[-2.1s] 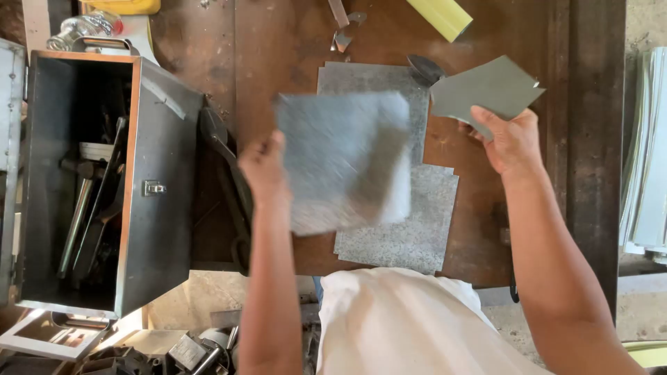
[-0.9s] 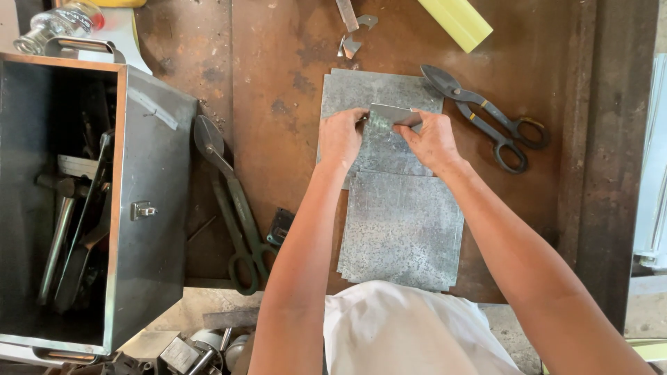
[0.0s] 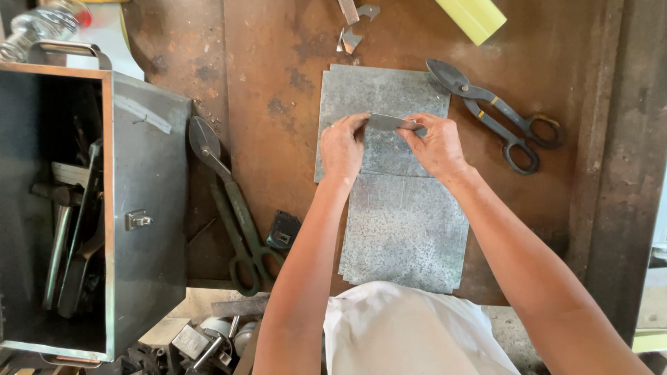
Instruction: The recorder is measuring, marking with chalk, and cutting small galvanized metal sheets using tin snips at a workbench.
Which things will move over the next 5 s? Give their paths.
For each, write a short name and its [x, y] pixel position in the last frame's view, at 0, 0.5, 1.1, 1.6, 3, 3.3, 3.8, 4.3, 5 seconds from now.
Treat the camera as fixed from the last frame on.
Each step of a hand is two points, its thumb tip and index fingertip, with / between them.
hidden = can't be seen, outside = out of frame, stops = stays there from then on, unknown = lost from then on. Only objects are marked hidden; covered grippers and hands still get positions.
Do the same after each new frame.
polygonal metal template: [390, 123] [427, 107] [408, 116] [404, 116] [401, 122] [399, 123] [391, 121] [394, 121] [383, 129]
left hand: [361, 127]/[367, 117] [387, 151]/[381, 132] [392, 149]/[387, 139] [391, 149]/[385, 138] [390, 151]/[385, 140] [391, 151]/[386, 141] [392, 154]/[385, 138] [382, 149]/[379, 139] [362, 132]/[366, 129]
right hand: [401, 132]/[403, 124] [421, 123]/[426, 119] [403, 128]/[402, 123] [399, 129]/[400, 123] [395, 132]/[397, 128] [394, 132]/[394, 129] [393, 134]/[392, 133] [398, 133]/[401, 128] [396, 134]/[396, 131]

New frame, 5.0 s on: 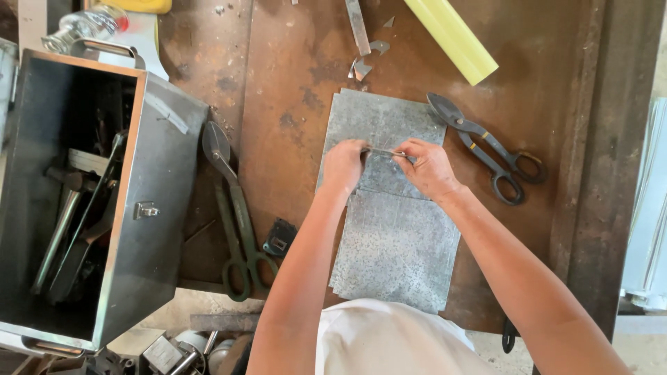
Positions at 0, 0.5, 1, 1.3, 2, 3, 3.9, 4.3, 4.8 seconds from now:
polygonal metal template: [384, 152] [380, 154] [392, 151] [380, 139] [377, 140] [375, 147] [373, 150] [376, 132] [395, 125]
left hand: [364, 154]/[368, 151] [360, 158]/[365, 157] [367, 178]/[367, 168] [361, 152]/[363, 146] [361, 151]/[360, 148] [350, 162]/[362, 145] [363, 163]/[364, 159] [361, 141]/[361, 141] [364, 117]/[371, 107]
right hand: [395, 158]/[396, 155] [393, 159]/[390, 152] [395, 166]/[401, 153] [394, 143]/[398, 131] [391, 144]/[393, 136] [392, 146]/[393, 140] [386, 142]/[384, 136] [390, 131]/[396, 123] [403, 137]/[410, 131]

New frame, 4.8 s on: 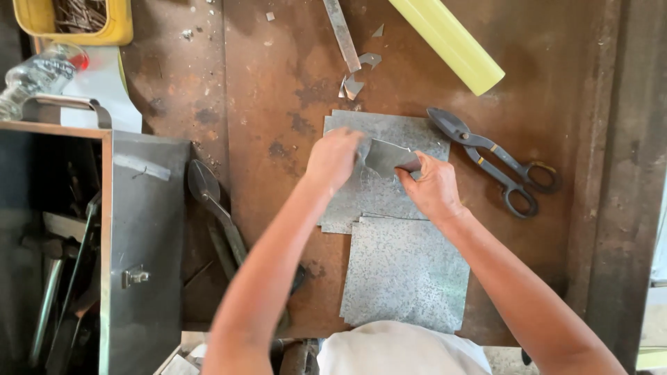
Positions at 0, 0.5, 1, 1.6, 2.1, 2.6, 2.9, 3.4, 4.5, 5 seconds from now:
polygonal metal template: [388, 158] [389, 147] [386, 145] [389, 167] [391, 161] [393, 163] [394, 162] [393, 162] [417, 181] [389, 203]
left hand: [353, 151]/[361, 140] [389, 163]/[413, 148] [383, 162]/[396, 147] [390, 158]/[400, 145] [385, 162]/[394, 162] [382, 163]/[391, 164] [383, 164]/[390, 167] [381, 164]/[390, 165] [387, 171]/[393, 171] [384, 175]/[385, 179]
right hand: [398, 171]/[405, 164] [394, 164]/[410, 147] [372, 162]/[395, 118] [357, 141]/[361, 145] [374, 143]/[374, 138] [385, 147]/[385, 141] [384, 147]/[387, 143] [385, 146]/[387, 143] [404, 160]/[418, 156] [408, 186]/[405, 188]

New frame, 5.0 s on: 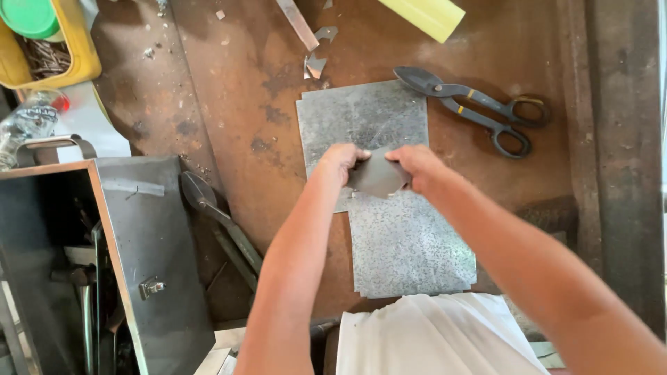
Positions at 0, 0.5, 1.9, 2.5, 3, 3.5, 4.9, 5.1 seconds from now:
polygonal metal template: [377, 175] [351, 178] [359, 211] [362, 241] [342, 219] [229, 161] stops
tin snips with yellow-banded handles: [467, 102] [467, 102] [467, 102] [467, 102] [467, 102] [454, 99] [440, 81] [440, 81]
black tape measure with yellow blade: [285, 252] [285, 252] [285, 252] [285, 252] [285, 252] [285, 252] [291, 252] [331, 266]
left hand: [368, 148]/[370, 152] [363, 154]/[353, 150] [344, 192]/[341, 205] [333, 228]/[341, 235] [307, 204]/[315, 213] [252, 92]/[247, 95] [296, 247]/[271, 240] [331, 270]/[321, 251]
right hand: [388, 153]/[388, 156] [374, 170]/[367, 171] [370, 184]/[364, 193] [352, 214]/[354, 219] [350, 191]/[353, 197] [500, 126]/[507, 95] [383, 231]/[381, 220] [357, 256]/[353, 249]

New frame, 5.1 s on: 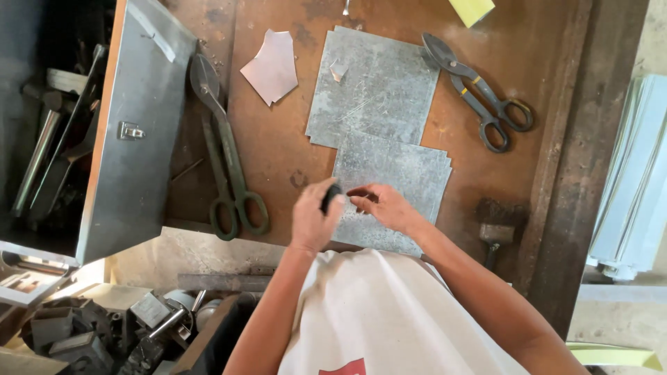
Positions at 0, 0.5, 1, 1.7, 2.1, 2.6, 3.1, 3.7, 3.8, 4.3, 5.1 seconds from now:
tin snips with yellow-banded handles: [471, 85] [471, 85] [471, 85] [471, 85] [471, 85] [471, 85] [471, 85] [468, 93] [460, 97] [405, 132] [395, 138]
black tape measure with yellow blade: [330, 198] [353, 197] [333, 164] [327, 127] [306, 150] [279, 148] [272, 133] [276, 149] stops
small angular metal scrap: [338, 72] [338, 72] [338, 72] [338, 72] [338, 72] [338, 72] [338, 72] [338, 72] [338, 72] [340, 74] [362, 79]
left hand: [334, 194]/[329, 176] [366, 201]/[359, 181] [344, 164]/[343, 160] [339, 132]/[326, 114] [317, 154]/[307, 124] [291, 144]/[287, 136] [286, 123]/[267, 122] [328, 89]/[317, 90] [337, 81]/[323, 78] [344, 80]/[333, 68] [359, 81]/[359, 81]
right hand: [357, 199]/[353, 194] [383, 183]/[382, 182] [378, 129]/[376, 132] [371, 123]/[366, 125] [386, 89]/[386, 89] [402, 41]/[399, 38] [458, 103]/[464, 94] [487, 134]/[496, 103] [472, 142]/[468, 125] [412, 149]/[401, 165] [404, 151]/[392, 164]

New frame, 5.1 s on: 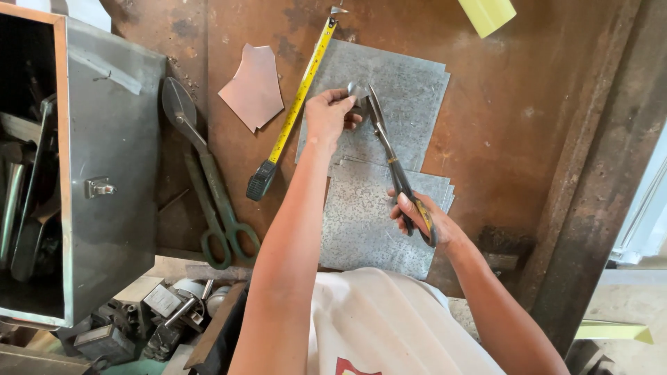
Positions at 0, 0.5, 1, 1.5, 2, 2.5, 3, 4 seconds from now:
tin snips with yellow-banded handles: [393, 160] [388, 152] [386, 151] [384, 150] [387, 148] [382, 147] [380, 147] [392, 151]
small angular metal scrap: [356, 94] [361, 101] [360, 100] [357, 100] [263, 100] [246, 134] [233, 134] [352, 107]
left hand: [353, 98]/[352, 95] [356, 104]/[354, 97] [356, 104]/[355, 101] [354, 104]/[355, 101] [269, 96]/[268, 93] [258, 118]/[259, 110] [258, 110]/[258, 108] [353, 105]/[353, 94]
right hand: [403, 195]/[389, 196] [401, 187]/[387, 189] [396, 185]/[385, 192] [386, 193]/[386, 194] [388, 187]/[393, 191] [387, 184]/[398, 191] [387, 184]/[395, 190] [404, 184]/[393, 187]

